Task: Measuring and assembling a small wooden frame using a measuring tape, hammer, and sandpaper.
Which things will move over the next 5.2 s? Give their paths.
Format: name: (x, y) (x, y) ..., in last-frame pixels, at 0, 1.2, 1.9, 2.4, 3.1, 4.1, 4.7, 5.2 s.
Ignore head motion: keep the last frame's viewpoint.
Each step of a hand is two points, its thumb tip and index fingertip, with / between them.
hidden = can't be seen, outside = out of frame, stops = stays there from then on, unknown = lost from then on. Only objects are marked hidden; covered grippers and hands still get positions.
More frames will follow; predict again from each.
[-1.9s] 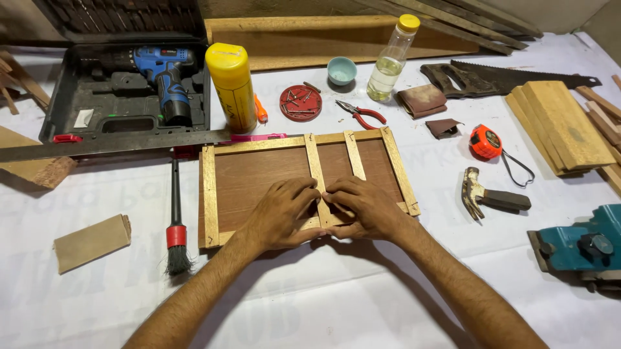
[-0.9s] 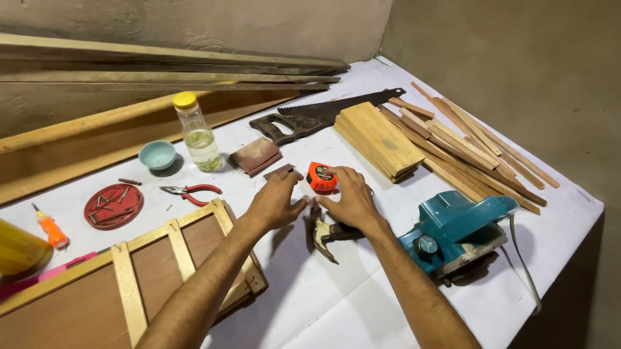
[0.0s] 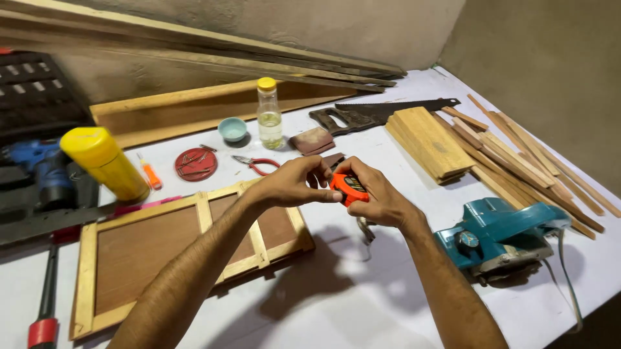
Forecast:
orange tape measure: (349, 188) (300, 230) (297, 233) (297, 234) (297, 236) (268, 247) (266, 250) (326, 194)
left hand: (336, 199)/(328, 181) (228, 267)/(226, 263) (226, 263)/(222, 263) (228, 264)/(223, 263) (224, 265)/(222, 264) (183, 286)/(182, 282) (237, 248)/(239, 238) (312, 197)/(316, 189)
right hand: (350, 209)/(341, 177) (291, 245)/(285, 235) (286, 250)/(281, 236) (285, 251)/(281, 236) (285, 254)/(283, 241) (251, 266)/(256, 252) (246, 271)/(250, 233) (318, 208)/(324, 182)

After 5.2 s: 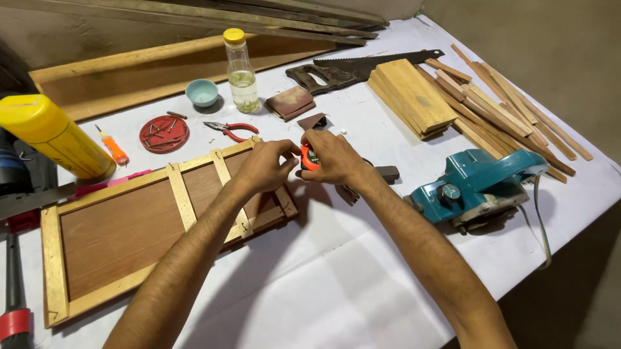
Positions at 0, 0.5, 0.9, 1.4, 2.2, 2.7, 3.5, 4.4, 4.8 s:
orange tape measure: (310, 158) (320, 155) (322, 151) stops
claw hammer with dark grip: (378, 175) (378, 175) (367, 180) (351, 154) (283, 205) (283, 208) (328, 181) (331, 188) (330, 197)
left hand: (296, 162)/(299, 153) (298, 163)/(296, 156) (288, 182)/(288, 176) (239, 234)/(237, 208) (256, 238)/(245, 201) (258, 238)/(245, 200) (254, 246)/(243, 207) (265, 211)/(243, 189) (305, 157)/(292, 139)
right hand: (303, 174)/(307, 145) (313, 174)/(320, 145) (371, 188)/(363, 168) (340, 167)/(350, 158) (276, 219)/(273, 201) (279, 222)/(278, 208) (325, 197)/(323, 187) (335, 194)/(338, 174) (365, 159)/(371, 129)

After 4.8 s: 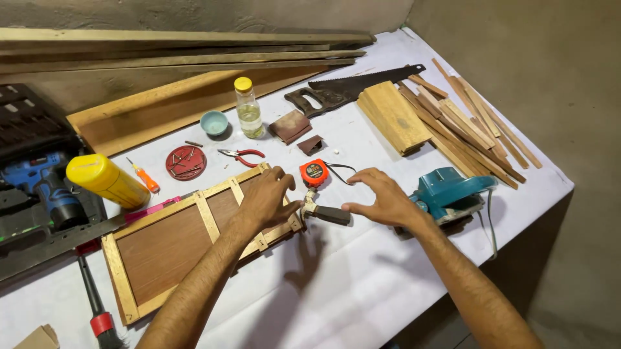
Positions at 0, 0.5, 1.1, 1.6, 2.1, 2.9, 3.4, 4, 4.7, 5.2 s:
bunch of long wooden strips: hidden hidden (435, 142) (435, 142) (443, 142) (454, 123) (448, 133) (441, 158) stops
short wooden strip: hidden hidden hidden hidden hidden hidden hidden (515, 126) (504, 139) (518, 81)
left hand: (300, 204)/(290, 189) (412, 157)/(400, 144) (478, 137)/(463, 124) (457, 131)/(449, 120) (454, 131)/(444, 121) (489, 103)/(479, 106) (482, 111)/(468, 111) (476, 123)/(455, 114) (475, 132)/(450, 120) (523, 85)/(509, 80)
right hand: (345, 209)/(350, 182) (481, 159)/(478, 145) (547, 122)/(540, 118) (478, 137)/(476, 131) (476, 146)/(472, 128) (496, 120)/(485, 118) (493, 118)/(480, 120) (504, 114)/(498, 108) (493, 134)/(487, 128) (526, 96)/(519, 98)

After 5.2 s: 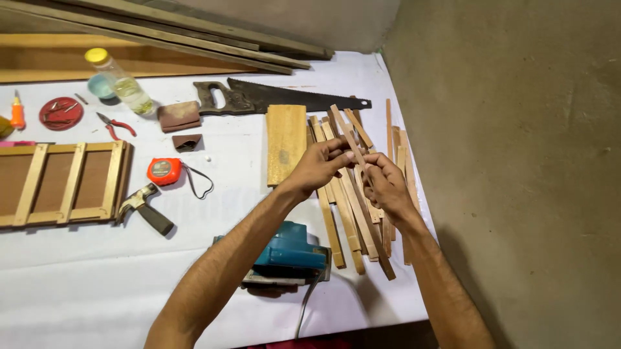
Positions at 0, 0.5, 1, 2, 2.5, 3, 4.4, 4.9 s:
short wooden strip: (353, 147) (235, 159) (210, 169) (365, 190) (362, 184) hidden hidden hidden
long notched wooden strip: hidden hidden hidden hidden (349, 203) (335, 180) (141, 153) (35, 182)
left hand: (353, 155)/(358, 143) (210, 151)/(211, 141) (177, 163)/(188, 140) (343, 184)/(331, 171) (336, 188)/(317, 165) (336, 181)/(329, 165) (125, 135)/(140, 124) (7, 161)/(37, 144)
right hand: (366, 170)/(360, 169) (278, 171)/(270, 190) (251, 187)/(245, 199) (367, 210)/(374, 198) (355, 221)/(360, 209) (355, 214)/(358, 211) (153, 182)/(164, 188) (46, 218)/(66, 220)

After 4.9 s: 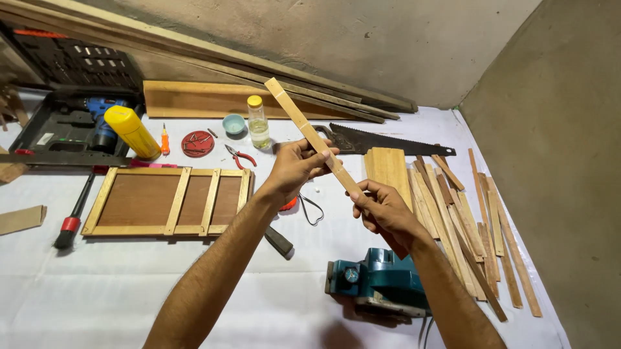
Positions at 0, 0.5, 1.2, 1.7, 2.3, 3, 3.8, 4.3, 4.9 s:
folded tan sandpaper: (21, 220) (21, 220) (21, 220) (21, 220) (21, 220) (21, 220) (21, 220) (21, 220) (31, 230)
long notched wooden strip: (337, 168) (280, 174) (120, 146) (71, 137) (3, 146) outside outside (28, 260) (21, 256)
left hand: (326, 151)/(330, 143) (265, 163)/(270, 152) (105, 142)/(119, 135) (50, 133)/(63, 130) outside outside outside (9, 243)/(14, 229) (3, 236)/(5, 225)
right hand: (353, 192)/(351, 198) (303, 206)/(301, 210) (131, 165)/(135, 180) (86, 163)/(91, 171) (20, 161)/(28, 169) outside outside (20, 242)/(33, 237) (43, 238)/(45, 224)

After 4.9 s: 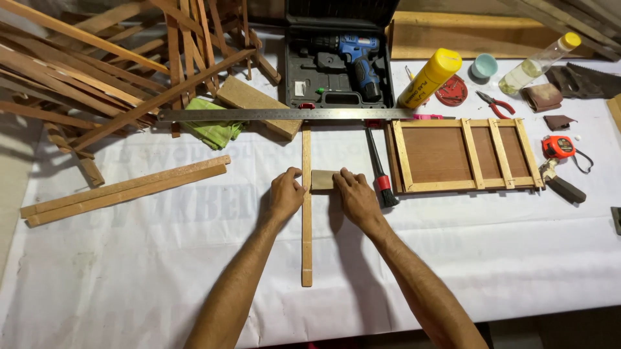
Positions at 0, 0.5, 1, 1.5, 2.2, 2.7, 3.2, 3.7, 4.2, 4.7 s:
folded tan sandpaper: (326, 180) (348, 178) (367, 199) (310, 188) (305, 188) (304, 170) (306, 218) (300, 175) (297, 167) (302, 209)
left hand: (305, 187)/(301, 175) (318, 188)/(307, 172) (342, 192)/(352, 185) (306, 192)/(312, 178) (298, 204)/(298, 192) (296, 184)/(298, 164) (297, 232)/(302, 211) (280, 187)/(293, 171) (279, 179)/(290, 164) (281, 222)/(296, 202)
right hand: (340, 188)/(336, 174) (361, 178)/(359, 169) (391, 187)/(381, 187) (325, 193)/(317, 183) (316, 201)/(304, 188) (316, 179)/(305, 172) (325, 229)/(308, 214) (315, 190)/(304, 175) (315, 181)/(302, 167) (324, 222)/(309, 206)

